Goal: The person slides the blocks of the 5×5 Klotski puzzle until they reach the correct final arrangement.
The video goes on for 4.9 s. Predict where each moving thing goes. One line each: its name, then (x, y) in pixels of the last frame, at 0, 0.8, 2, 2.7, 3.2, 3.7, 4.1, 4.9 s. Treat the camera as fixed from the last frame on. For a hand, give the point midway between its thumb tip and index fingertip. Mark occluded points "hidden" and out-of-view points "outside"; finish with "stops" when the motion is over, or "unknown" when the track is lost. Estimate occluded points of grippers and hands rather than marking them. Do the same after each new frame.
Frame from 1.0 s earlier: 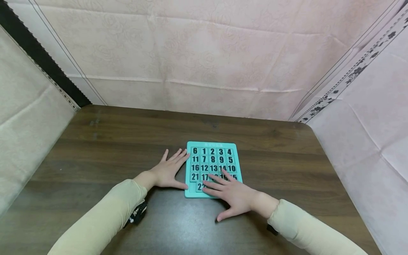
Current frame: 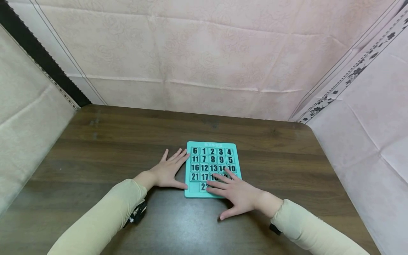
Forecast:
number 21 tile: (195, 177) (195, 177) (195, 186) stops
number 16 tile: (195, 168) (195, 168) (195, 168) hidden hidden hidden (195, 177) (195, 177)
right hand: (210, 203) (199, 192) (200, 200) unknown

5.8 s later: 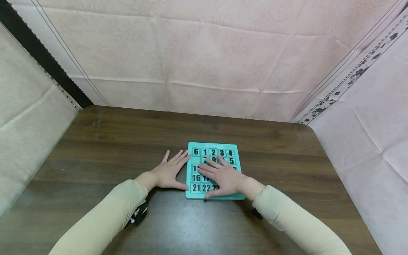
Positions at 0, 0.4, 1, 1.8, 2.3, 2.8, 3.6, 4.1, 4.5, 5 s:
number 6 tile: (196, 152) (196, 152) (196, 152) (196, 157) stops
number 1 tile: (205, 152) (205, 152) (205, 152) (205, 152) (205, 152) hidden hidden (197, 152) stops

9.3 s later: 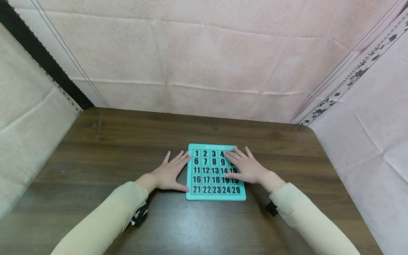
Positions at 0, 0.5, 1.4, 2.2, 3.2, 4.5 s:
number 10 tile: (233, 171) (233, 171) (233, 171) hidden hidden (232, 162)
right hand: (223, 165) (230, 173) unknown

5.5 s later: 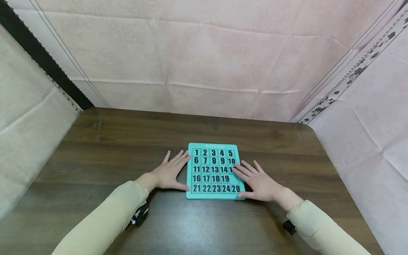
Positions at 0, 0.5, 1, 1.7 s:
right hand: (233, 182) (238, 201) (239, 206) unknown

